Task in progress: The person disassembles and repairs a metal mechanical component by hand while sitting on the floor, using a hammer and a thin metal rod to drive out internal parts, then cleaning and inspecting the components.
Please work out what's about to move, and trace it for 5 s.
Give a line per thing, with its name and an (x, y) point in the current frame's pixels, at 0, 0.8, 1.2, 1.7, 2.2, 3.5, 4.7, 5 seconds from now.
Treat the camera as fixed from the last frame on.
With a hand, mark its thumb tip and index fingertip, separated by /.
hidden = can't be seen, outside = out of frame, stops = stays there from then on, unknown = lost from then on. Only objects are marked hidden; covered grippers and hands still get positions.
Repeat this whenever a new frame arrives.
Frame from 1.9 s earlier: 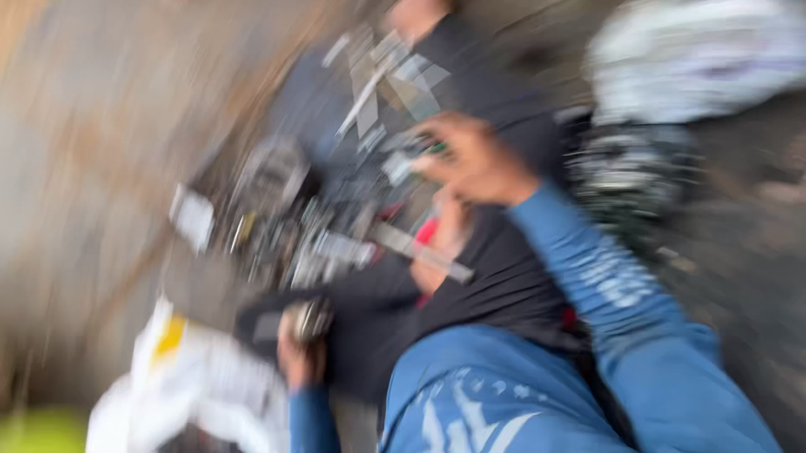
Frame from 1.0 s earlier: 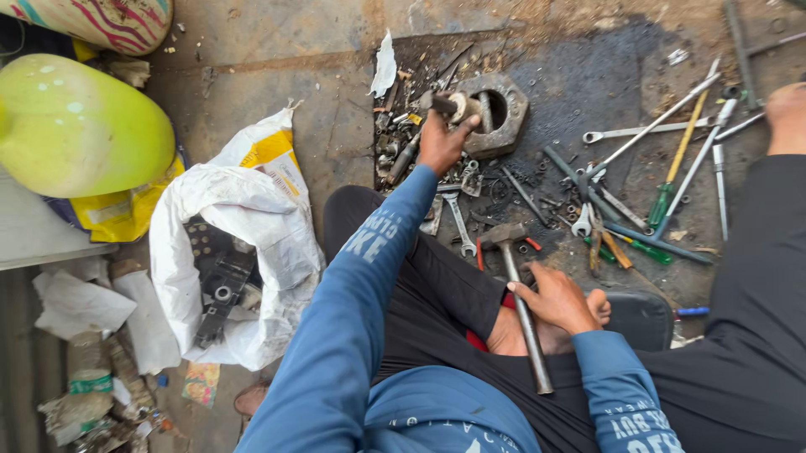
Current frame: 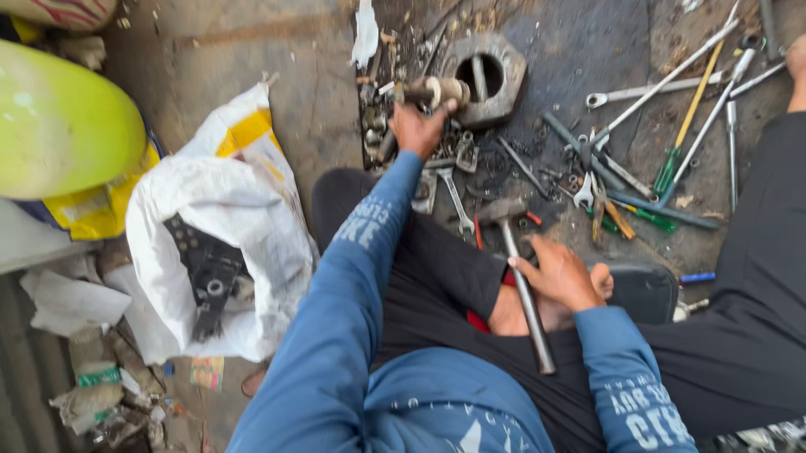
steel-handled hammer: (520, 279) (532, 350) stops
cylindrical metal housing: (443, 92) (492, 220) (493, 222) (491, 224) (494, 221) (498, 216) (504, 213) (506, 214)
dark steel shaft: (413, 93) (451, 204) (452, 203) (452, 206) (447, 188) (458, 192) (468, 179) (474, 171)
left hand: (451, 114)/(417, 96) (487, 222)/(489, 198) (480, 214)/(491, 218) (473, 209)/(491, 219) (479, 195)/(487, 200) (505, 202)/(505, 198) (510, 188)/(506, 199) (511, 188)/(512, 197)
right hand: (512, 268)/(528, 248) (504, 247)/(527, 216) (501, 256)/(529, 218) (503, 256)/(527, 221) (488, 270)/(530, 233) (541, 240)/(544, 217) (509, 264)/(530, 244) (530, 251)/(530, 241)

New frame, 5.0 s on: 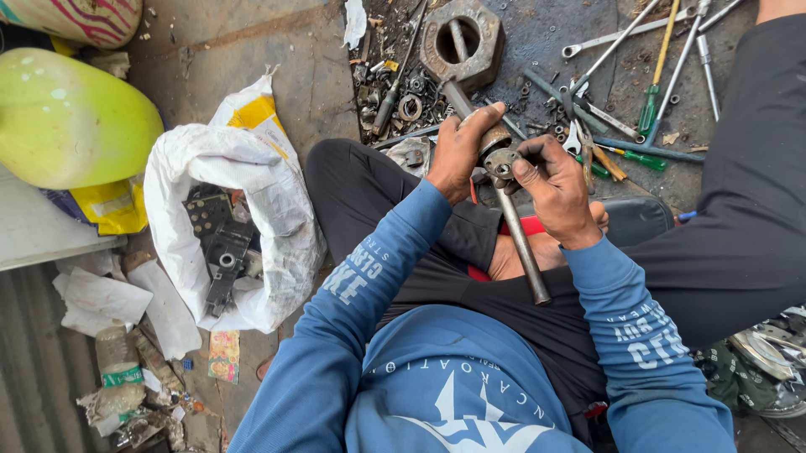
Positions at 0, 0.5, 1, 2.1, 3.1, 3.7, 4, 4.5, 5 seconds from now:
steel-handled hammer: (514, 226) (514, 226) (514, 226) (514, 226) (543, 222) (545, 229) (547, 215) (508, 114) (527, 111)
cylindrical metal housing: (492, 138) (474, 124) (496, 97) (462, 111) (475, 68) (480, 63) (484, 68) (489, 66) (478, 71)
dark steel shaft: (458, 99) (435, 87) (462, 90) (436, 71) (488, 64) (477, 59) (480, 63) (484, 63) hidden
round metal disc with holes: (501, 164) (486, 155) hidden (557, 116) stops
left hand: (493, 108)/(497, 124) (476, 92)/(478, 107) (511, 99)/(496, 100) (479, 101)/(471, 92) (479, 84)/(467, 49) (502, 73)/(482, 48) (500, 82)/(488, 57) (505, 81)/(492, 46) (493, 80)/(482, 46)
right hand: (515, 165)/(516, 160) (497, 159)/(507, 152) (511, 152)/(507, 139) (575, 160)/(594, 152) (529, 215)/(549, 198) (527, 211)/(546, 211) (539, 194)/(544, 193) (525, 128)/(544, 111) (548, 137)/(574, 129)

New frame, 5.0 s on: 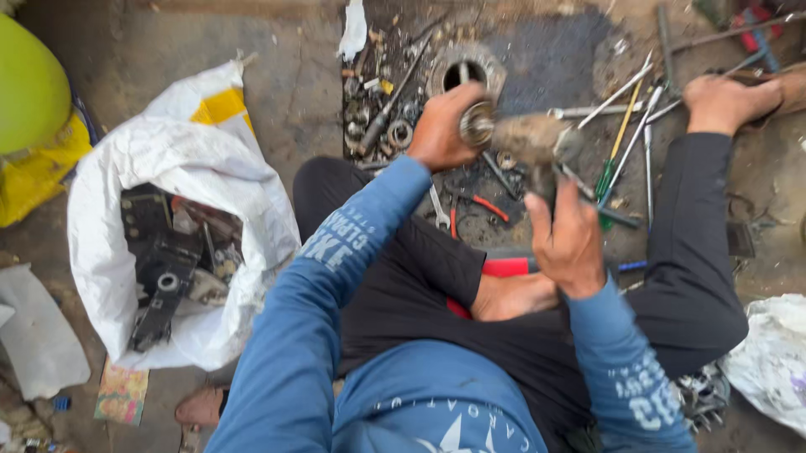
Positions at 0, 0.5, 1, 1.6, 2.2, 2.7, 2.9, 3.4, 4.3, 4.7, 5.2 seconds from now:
steel-handled hammer: (545, 186) (531, 196) (535, 211) (579, 279) (508, 282) (500, 285) (500, 285) (518, 310) stops
cylindrical metal housing: (476, 123) (472, 127) (489, 152) (391, 116) (460, 143) (498, 196) (509, 230) (505, 282) (514, 300) (528, 264) (521, 261)
brass-coloured bushing: hidden hidden hidden hidden hidden (500, 196) (511, 230) (516, 286) hidden hidden hidden
left hand: (486, 134)/(487, 102) (481, 137)/(480, 102) (486, 171)/(495, 135) (417, 125)/(401, 111) (475, 162)/(458, 131) (500, 230)/(501, 166) (504, 267)/(511, 198) (497, 319)/(505, 251) (514, 343)/(519, 273) (546, 335)/(555, 264) (541, 335)/(541, 260)
right hand: (537, 204)/(556, 200) (526, 220)/(540, 208) (528, 234)/(538, 229) (559, 258)/(566, 251) (487, 258)/(491, 266) (478, 262)/(497, 261) (479, 267)/(499, 263) (538, 329)/(551, 316) (535, 333)/(526, 287) (551, 253)/(516, 235) (548, 254)/(537, 241)

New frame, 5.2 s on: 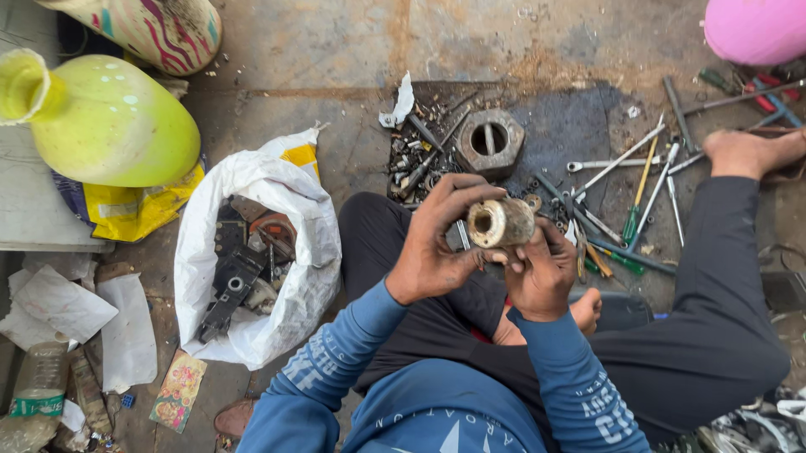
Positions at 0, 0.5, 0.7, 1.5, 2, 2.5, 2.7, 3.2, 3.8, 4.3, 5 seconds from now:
cylindrical metal housing: (500, 223) (491, 218) (493, 220) (483, 217) (484, 226) (490, 225) (482, 227) (488, 242) (538, 145) (529, 155) (528, 139)
left hand: (506, 261)/(497, 192) (486, 248)/(482, 185) (488, 244)/(486, 189) (463, 208)/(488, 189) (465, 220)/(485, 194) (476, 232)/(492, 198) (476, 236)/(485, 194) (486, 264)/(489, 203) (403, 207)/(390, 176) (403, 207)/(394, 186) (405, 202)/(399, 185)
right hand: (537, 234)/(526, 223) (521, 236)/(521, 224) (520, 235)/(527, 225) (527, 230)/(531, 222) (508, 241)/(516, 233) (517, 236)/(525, 233) (513, 247)/(516, 234) (484, 265)/(498, 220) (526, 155)/(556, 125) (517, 169)/(542, 144) (515, 158)/(541, 125)

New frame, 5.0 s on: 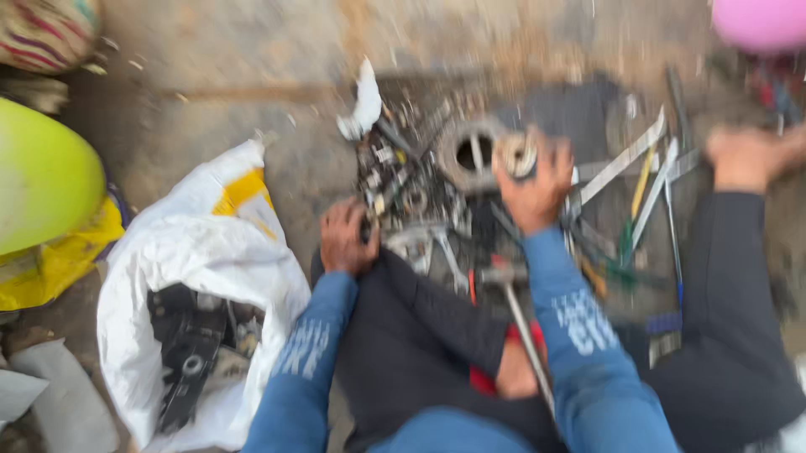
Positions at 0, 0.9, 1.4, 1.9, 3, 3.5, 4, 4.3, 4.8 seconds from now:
cylindrical metal housing: (516, 155) (511, 157) (522, 173) (522, 197) (501, 179) (521, 151) (495, 182) (520, 186) (521, 217)
brass-coloured bushing: hidden hidden hidden (522, 197) hidden hidden (445, 112) stops
left hand: (375, 229)/(365, 210) (374, 211)/(365, 195) (375, 219)/(368, 204) (374, 222)/(366, 209) (373, 222)/(366, 209) (371, 217)/(362, 205) (374, 230)/(366, 219) (372, 222)/(362, 208) (367, 196)/(353, 186)
right hand: (499, 174)/(533, 141) (491, 164)/(519, 144) (507, 193)/(527, 155) (554, 197)/(518, 171) (492, 191)/(503, 167) (504, 166)/(528, 144) (493, 193)/(509, 165) (499, 192)/(522, 166) (523, 245)/(519, 202)

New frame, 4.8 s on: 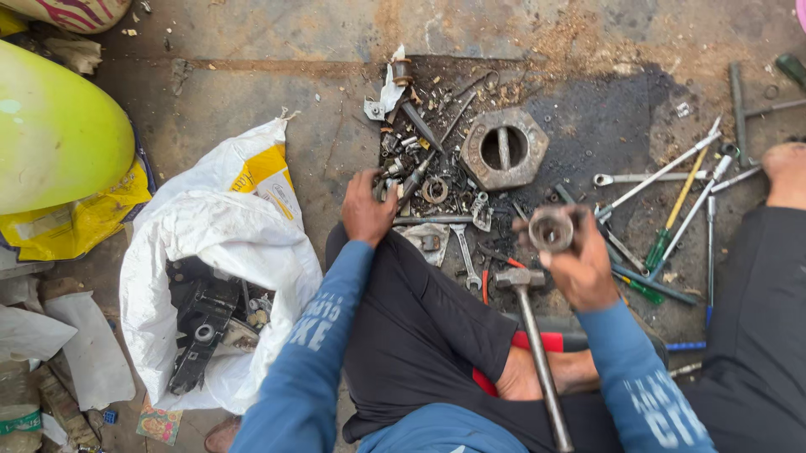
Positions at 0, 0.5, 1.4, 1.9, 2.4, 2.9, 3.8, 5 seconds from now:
cylindrical metal housing: (552, 230) (545, 259) (588, 350) (577, 292) (506, 285) stops
brass-coloured bushing: (402, 72) (398, 62) (496, 331) (442, 389) (369, 375) (327, 413) (317, 437) (302, 443)
left hand: (394, 189)/(381, 177) (408, 69)/(379, 69) (507, 318)/(476, 276) (459, 360)/(428, 317) (397, 350)/(372, 323) (372, 374)/(340, 347) (365, 402)/(332, 375) (353, 404)/(320, 384)
right hand: (550, 261)/(552, 214) (542, 280)/(557, 238) (553, 378)/(602, 331) (558, 322)/(570, 278) (493, 315)/(428, 234) unknown

